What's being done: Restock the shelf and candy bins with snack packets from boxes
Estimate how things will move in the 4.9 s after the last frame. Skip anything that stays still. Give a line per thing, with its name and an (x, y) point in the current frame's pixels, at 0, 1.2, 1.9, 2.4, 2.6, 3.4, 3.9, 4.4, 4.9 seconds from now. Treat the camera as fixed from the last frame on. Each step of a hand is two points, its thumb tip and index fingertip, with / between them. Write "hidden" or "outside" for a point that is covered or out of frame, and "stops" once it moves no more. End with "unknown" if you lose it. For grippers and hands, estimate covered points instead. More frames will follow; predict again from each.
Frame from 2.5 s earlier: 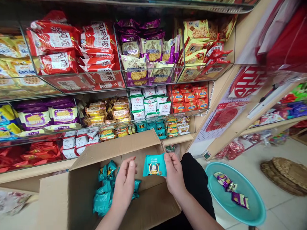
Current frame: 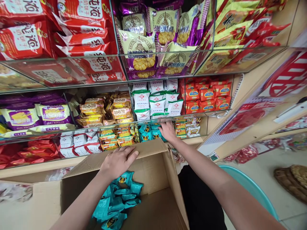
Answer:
right hand: (159, 127)/(159, 124) (160, 131)/(162, 126) (167, 126)/(166, 126) (162, 128)/(163, 123) (159, 130)/(158, 123) (156, 125)/(158, 120) (159, 128)/(158, 122) (167, 133)/(163, 125) (168, 132)/(163, 125)

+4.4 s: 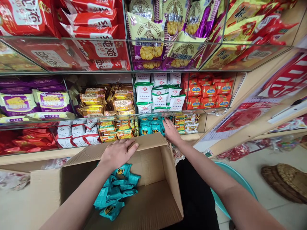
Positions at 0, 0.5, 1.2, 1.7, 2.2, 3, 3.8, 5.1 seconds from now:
open cardboard box: (117, 184) (117, 184) (116, 189) (115, 190) (116, 190) (117, 181) (116, 178) (116, 194)
teal snack packet: hidden hidden hidden hidden hidden hidden (102, 183) (150, 181)
left hand: (137, 145)/(135, 140) (137, 145)/(135, 140) (136, 146)/(134, 140) (136, 147)/(134, 140) (136, 146)/(134, 140) (131, 153)/(133, 144) (106, 181)/(106, 181) (148, 183)/(146, 173)
right hand: (167, 128)/(162, 120) (167, 127)/(162, 120) (169, 158)/(170, 144) (169, 157)/(171, 144) (169, 157)/(170, 144) (168, 157)/(170, 145) (168, 157)/(170, 144) (157, 172)/(157, 174)

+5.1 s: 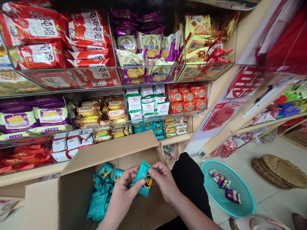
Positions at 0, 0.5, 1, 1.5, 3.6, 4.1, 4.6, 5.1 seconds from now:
open cardboard box: (114, 190) (114, 190) (114, 190) (123, 175) (118, 183) stops
teal snack packet: (144, 178) (153, 170) (159, 163) (166, 129) hidden hidden hidden hidden
left hand: (143, 180)/(141, 172) (150, 168)/(146, 158) (145, 165)/(144, 157) (140, 144)/(139, 140) (141, 144)/(140, 144) stops
right hand: (150, 170)/(151, 172) (158, 166)/(159, 164) (166, 162)/(169, 148) (169, 132)/(167, 129) unknown

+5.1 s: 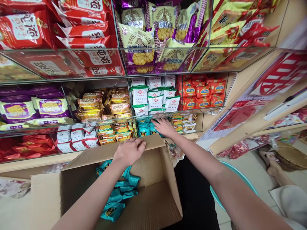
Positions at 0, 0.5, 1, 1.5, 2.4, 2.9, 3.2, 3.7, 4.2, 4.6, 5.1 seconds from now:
open cardboard box: (118, 185) (118, 190) (118, 186) (118, 187) (114, 182) (114, 185) (115, 186) (109, 204) stops
teal snack packet: hidden hidden hidden hidden hidden hidden (133, 185) (140, 179) (137, 177) (140, 180) (156, 161)
left hand: (145, 143)/(144, 141) (148, 158)/(144, 144) (146, 159)/(143, 145) (145, 157)/(143, 144) (142, 156)/(142, 143) (143, 155)/(142, 142) (143, 155)/(142, 142) (135, 164)/(137, 163) (127, 167)/(134, 166) (138, 178)/(132, 153) (140, 172)/(138, 151)
right hand: (156, 127)/(152, 120) (157, 129)/(155, 124) (146, 132)/(143, 130) (145, 131)/(142, 132) (148, 144)/(146, 147) unknown

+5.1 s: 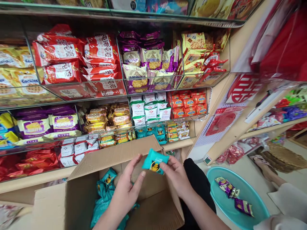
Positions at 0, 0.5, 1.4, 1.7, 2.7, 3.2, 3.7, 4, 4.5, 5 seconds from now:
open cardboard box: (118, 192) (122, 188) (122, 184) (122, 185) (127, 176) (127, 176) (127, 176) (127, 176) (120, 197) (119, 199)
teal snack packet: (155, 162) (155, 133) (146, 134) (145, 134) (143, 135) (141, 134) (141, 134) hidden hidden hidden
left hand: (142, 172)/(139, 156) (133, 162)/(136, 151) (134, 161)/(135, 151) (134, 161)/(135, 150) (150, 144)/(145, 142) (150, 143)/(149, 142) (149, 144)/(146, 142) (144, 142)/(145, 139) (122, 207)/(121, 199) (117, 207)/(121, 203)
right hand: (162, 162)/(161, 160) (156, 133)/(158, 135) (146, 134)/(146, 135) unknown

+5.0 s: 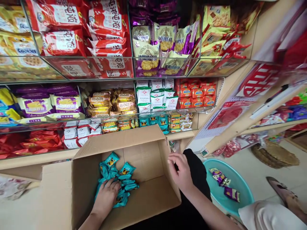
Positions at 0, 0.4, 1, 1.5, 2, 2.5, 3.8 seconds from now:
open cardboard box: (122, 178) (122, 178) (122, 178) (126, 170) (126, 168) (125, 165) (125, 165)
teal snack packet: (113, 187) (142, 171) (143, 169) (176, 131) (159, 124) (144, 132) (142, 130)
left hand: (118, 187)/(122, 184) (134, 166)/(136, 166) (141, 162)/(138, 173) (135, 145)/(139, 136) (141, 142)/(139, 135) (140, 134)/(140, 139) (138, 132)/(135, 139)
right hand: (170, 163)/(167, 162) (149, 162)/(146, 169) (148, 167)/(146, 158) (177, 128)/(178, 127) (161, 122)/(163, 121) (151, 125)/(152, 126) (155, 127)/(157, 128)

